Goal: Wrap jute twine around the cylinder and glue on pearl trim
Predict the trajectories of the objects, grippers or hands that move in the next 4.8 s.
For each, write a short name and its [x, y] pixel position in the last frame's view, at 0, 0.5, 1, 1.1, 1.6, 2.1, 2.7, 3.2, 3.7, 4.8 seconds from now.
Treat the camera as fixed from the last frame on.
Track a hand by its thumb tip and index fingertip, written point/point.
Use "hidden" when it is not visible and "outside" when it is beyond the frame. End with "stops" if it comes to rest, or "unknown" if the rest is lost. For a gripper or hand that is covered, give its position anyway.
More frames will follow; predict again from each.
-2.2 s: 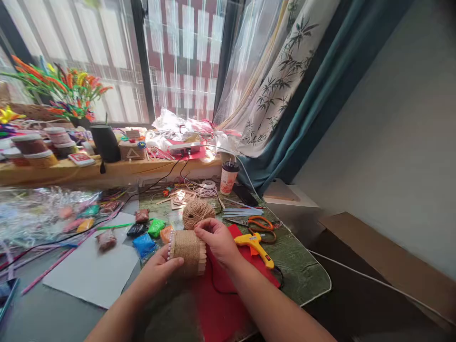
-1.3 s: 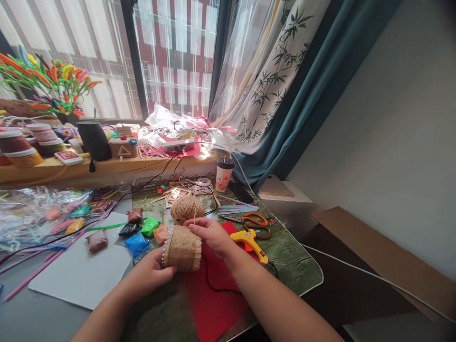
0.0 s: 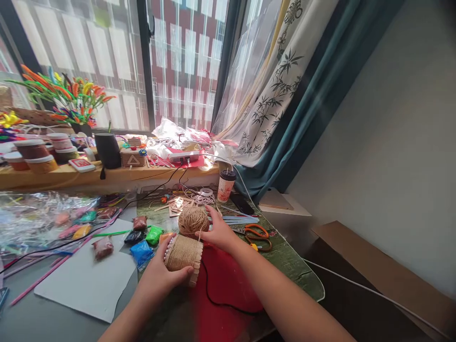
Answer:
ball of jute twine: [193, 221] [176, 213] [177, 210] [177, 209] [182, 212] [210, 212] [179, 218] [143, 207] stops
left hand: [188, 265]/[174, 236] [190, 266]/[176, 237] [189, 267]/[175, 238] [189, 266]/[176, 237] [186, 260]/[173, 236] [183, 256]/[162, 232] [186, 260]/[171, 232] [186, 261]/[172, 232] [185, 261]/[171, 232] [189, 271]/[175, 233]
right hand: [196, 235]/[202, 209] [193, 215]/[181, 204] [175, 222]/[180, 223] [177, 222]/[184, 221] [170, 186]/[171, 200] [192, 187]/[192, 191] [188, 224]/[176, 207] [168, 235]/[181, 235] [198, 219]/[198, 218] [188, 256]/[189, 246]

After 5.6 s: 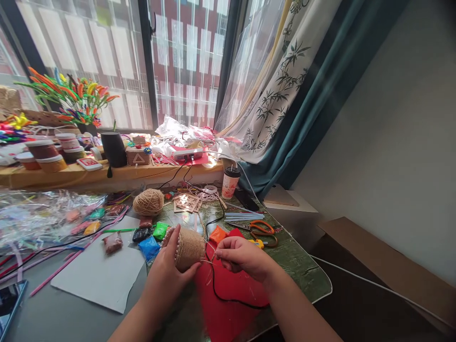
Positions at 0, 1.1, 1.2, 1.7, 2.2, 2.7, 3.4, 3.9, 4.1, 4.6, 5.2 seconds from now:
twine-wrapped cylinder with pearl trim: [189, 249] [145, 291] [149, 289] [137, 301] [160, 307] [172, 291] [175, 283] [170, 287] [177, 272] [177, 263] [175, 263]
left hand: [195, 260]/[177, 225] [155, 284]/[139, 246] [159, 278]/[143, 245] [147, 290]/[149, 249] [167, 321]/[177, 248] [171, 316]/[177, 246] [169, 275]/[170, 245] [163, 283]/[170, 273] [166, 285]/[173, 272] [177, 280]/[171, 245] [179, 273]/[169, 270]
right hand: [214, 252]/[219, 254] [215, 212]/[218, 205] [210, 238]/[210, 225] [242, 244]/[237, 229] [174, 317]/[170, 263] [190, 304]/[200, 302] [195, 278]/[200, 279] [187, 286]/[191, 291] [190, 282]/[195, 285] [191, 273]/[192, 278] [189, 282]/[192, 282]

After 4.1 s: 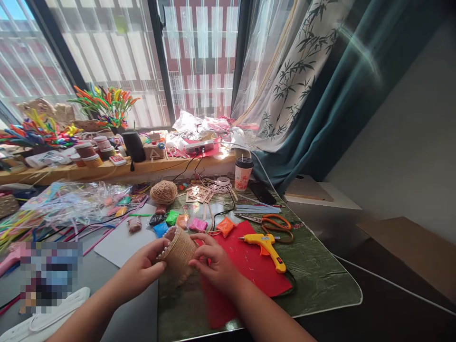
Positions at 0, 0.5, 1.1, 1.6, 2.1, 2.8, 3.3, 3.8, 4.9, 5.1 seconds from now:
twine-wrapped cylinder with pearl trim: [178, 254] [180, 246] [179, 246] [182, 245] [179, 261] [183, 260] [189, 256] stops
left hand: [168, 263]/[176, 253] [180, 260]/[175, 230] [180, 254]/[174, 251] [177, 264]/[174, 248] [171, 281]/[178, 249] [182, 281]/[184, 230] [188, 271]/[180, 230] [192, 271]/[184, 227] [192, 269]/[190, 234] [192, 271]/[189, 233]
right hand: [188, 264]/[194, 266] [192, 256]/[193, 260] [190, 263]/[193, 264] [195, 256]/[196, 262] [194, 270]/[194, 255] [192, 261]/[189, 255] [197, 256]/[195, 256] [196, 259]/[193, 260] [195, 265]/[194, 266] [197, 262]/[196, 264]

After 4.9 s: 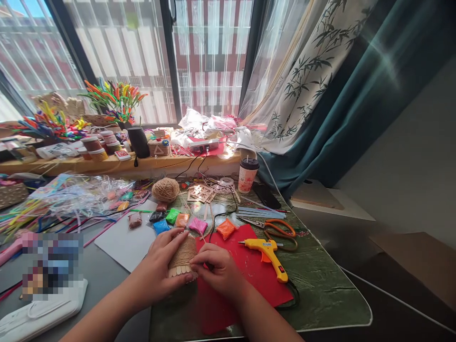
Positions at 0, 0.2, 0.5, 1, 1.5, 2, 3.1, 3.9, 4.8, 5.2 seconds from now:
twine-wrapped cylinder with pearl trim: [182, 256] [183, 256] [188, 256] [189, 258] [186, 256] [180, 262] [192, 249] [192, 254] [187, 252] [191, 250]
left hand: [189, 270]/[189, 233] [188, 272]/[187, 232] [184, 259]/[180, 229] [196, 282]/[196, 227] [194, 269]/[194, 233] [176, 256]/[185, 235] [196, 264]/[187, 221] [200, 271]/[198, 222] [188, 269]/[182, 223] [196, 264]/[196, 225]
right hand: [192, 266]/[190, 267] [194, 264]/[193, 266] [202, 253]/[202, 256] [195, 262]/[198, 268] [192, 264]/[194, 264] [191, 267]/[198, 268] [197, 255]/[205, 260] stops

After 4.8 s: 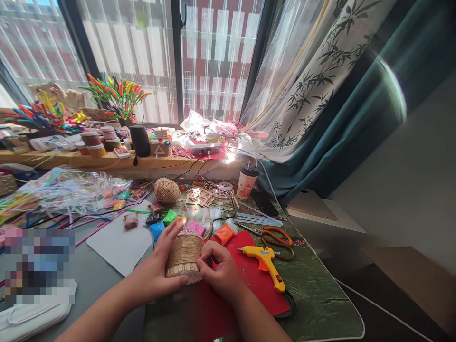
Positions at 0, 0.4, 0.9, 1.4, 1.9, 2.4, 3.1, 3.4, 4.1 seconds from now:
left hand: [186, 275]/[182, 227] [194, 270]/[194, 229] [186, 271]/[181, 230] [196, 266]/[197, 233] [181, 268]/[176, 235] [195, 267]/[194, 228] [194, 271]/[191, 223] [192, 266]/[183, 226] [192, 272]/[202, 234]

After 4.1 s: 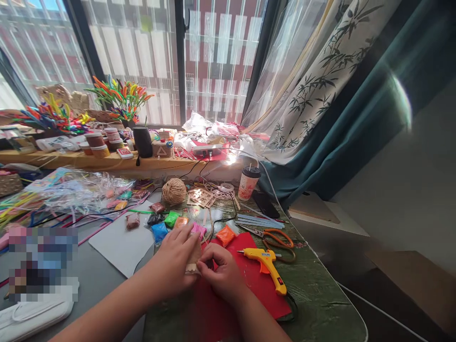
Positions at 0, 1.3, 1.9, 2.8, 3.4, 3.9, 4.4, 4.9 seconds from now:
left hand: [193, 272]/[203, 235] [191, 269]/[196, 239] [188, 267]/[187, 234] [186, 262]/[183, 232] [191, 265]/[190, 231] [183, 269]/[181, 227] [186, 268]/[175, 236] [191, 264]/[188, 230]

